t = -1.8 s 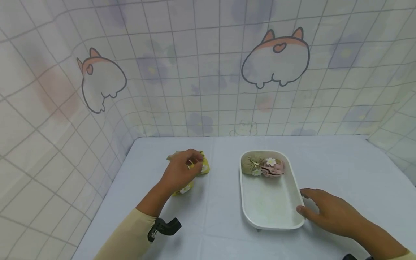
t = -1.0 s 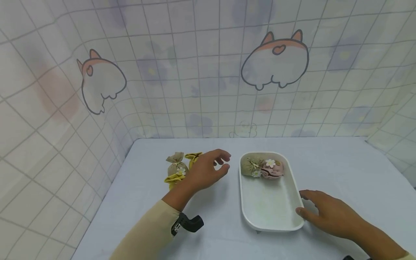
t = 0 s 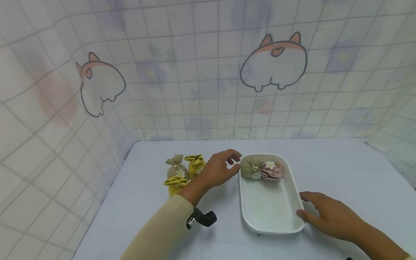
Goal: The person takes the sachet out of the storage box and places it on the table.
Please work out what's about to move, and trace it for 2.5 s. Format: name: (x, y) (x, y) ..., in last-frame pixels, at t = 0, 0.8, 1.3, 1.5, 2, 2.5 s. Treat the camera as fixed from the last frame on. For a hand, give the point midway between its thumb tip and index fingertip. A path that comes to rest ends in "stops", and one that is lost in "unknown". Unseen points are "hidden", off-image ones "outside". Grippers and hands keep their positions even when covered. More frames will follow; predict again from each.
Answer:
left hand: (239, 160) (245, 160) (249, 159) (250, 158) (251, 161) (249, 157)

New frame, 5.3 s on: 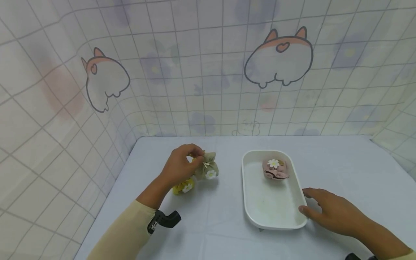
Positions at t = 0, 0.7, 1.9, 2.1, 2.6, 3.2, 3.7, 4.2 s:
beige cloth sachet with white flower: (207, 167) (207, 176) stops
left hand: (203, 156) (206, 157) (237, 161) (242, 162) (252, 167) (258, 167) (263, 169) (264, 170)

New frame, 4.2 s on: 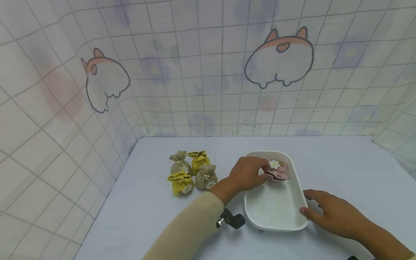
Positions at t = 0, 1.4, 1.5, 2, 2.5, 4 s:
pink cloth sachet with white flower: (278, 170) (271, 184) (270, 184) (265, 174) (250, 167) (207, 187)
left hand: (264, 171) (267, 170) (266, 170) (261, 160) (246, 153) (200, 173)

